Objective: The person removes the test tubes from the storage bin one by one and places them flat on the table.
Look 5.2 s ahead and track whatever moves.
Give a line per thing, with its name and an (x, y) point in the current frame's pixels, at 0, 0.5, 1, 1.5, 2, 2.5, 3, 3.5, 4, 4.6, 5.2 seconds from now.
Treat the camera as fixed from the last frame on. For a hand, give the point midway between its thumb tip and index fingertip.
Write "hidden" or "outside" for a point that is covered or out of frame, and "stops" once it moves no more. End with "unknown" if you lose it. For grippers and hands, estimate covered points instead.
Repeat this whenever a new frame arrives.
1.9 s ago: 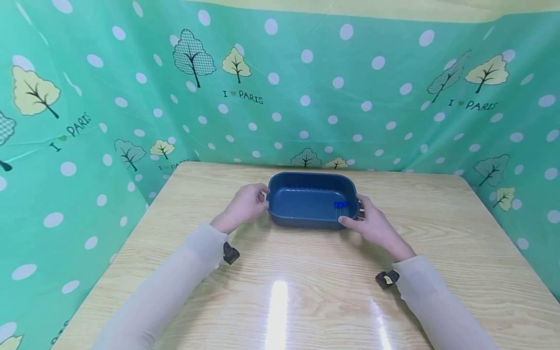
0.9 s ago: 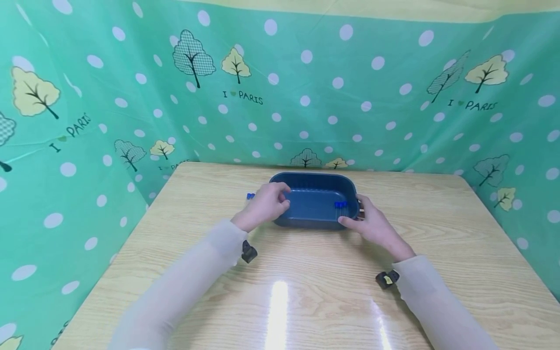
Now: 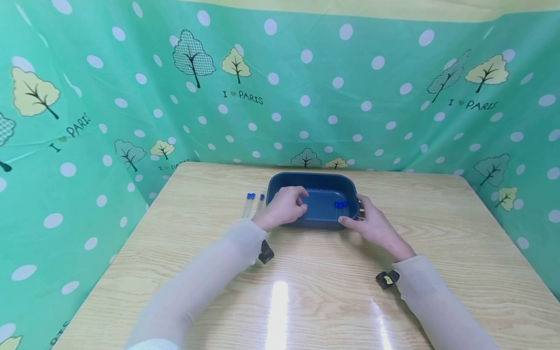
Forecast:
left hand: (304, 202) (315, 204) (324, 205) (328, 204) (331, 203) stops

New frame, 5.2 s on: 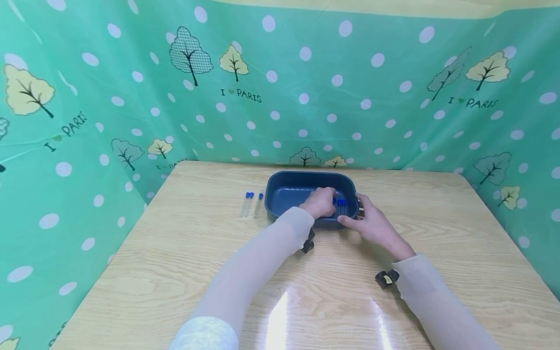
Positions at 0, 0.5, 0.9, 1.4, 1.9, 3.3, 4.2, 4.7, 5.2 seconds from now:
clear test tube with blue cap: (334, 207) (334, 207) (331, 205) (331, 202) (328, 199) (319, 201) (304, 198) (297, 196) (289, 197)
left hand: (333, 203) (332, 202) (330, 200) (331, 198) (330, 198) (320, 199) (304, 195) (298, 194) (289, 194)

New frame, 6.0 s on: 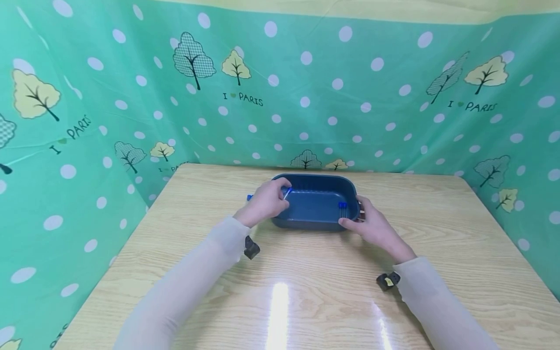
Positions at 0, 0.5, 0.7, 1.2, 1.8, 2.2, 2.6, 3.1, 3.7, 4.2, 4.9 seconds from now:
clear test tube with blue cap: (284, 196) (280, 194) (278, 193) (268, 193) (261, 194) (255, 195) (252, 196) (246, 198) (242, 200) (240, 203) (241, 204)
left hand: (285, 194) (281, 193) (278, 192) (269, 192) (261, 193) (254, 194) (250, 194) (244, 195) (241, 196) stops

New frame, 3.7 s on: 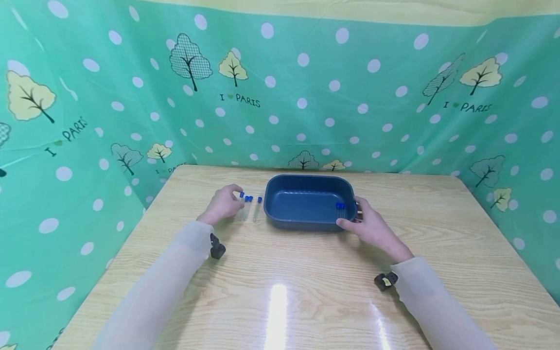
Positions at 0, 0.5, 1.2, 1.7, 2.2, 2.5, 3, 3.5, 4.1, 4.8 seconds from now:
left hand: (238, 197) (235, 200) (236, 201) (235, 201) (236, 200) (236, 200) (236, 201) (236, 202) (242, 203) (257, 201)

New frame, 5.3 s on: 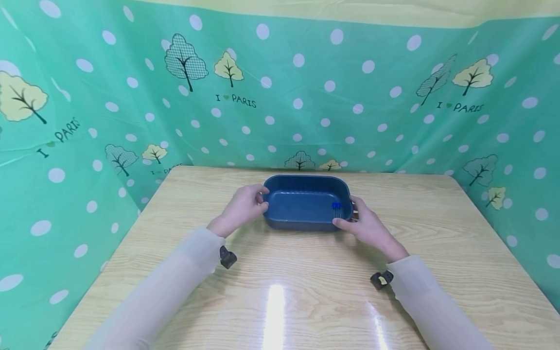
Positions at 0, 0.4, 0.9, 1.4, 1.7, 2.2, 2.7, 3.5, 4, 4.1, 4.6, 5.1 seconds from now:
left hand: (264, 199) (275, 200) (287, 199) (300, 198) (306, 200) (315, 200) (322, 202) (331, 204) (333, 207) stops

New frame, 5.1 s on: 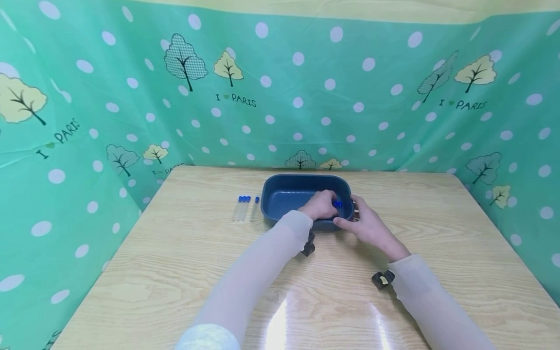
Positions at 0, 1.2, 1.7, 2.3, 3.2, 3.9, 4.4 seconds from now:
clear test tube with blue cap: (336, 210) (330, 209) (327, 207) (322, 202) (320, 201) (318, 200) (314, 201)
left hand: (336, 207) (328, 205) (327, 205) (325, 200) (323, 198) (321, 199) (316, 200)

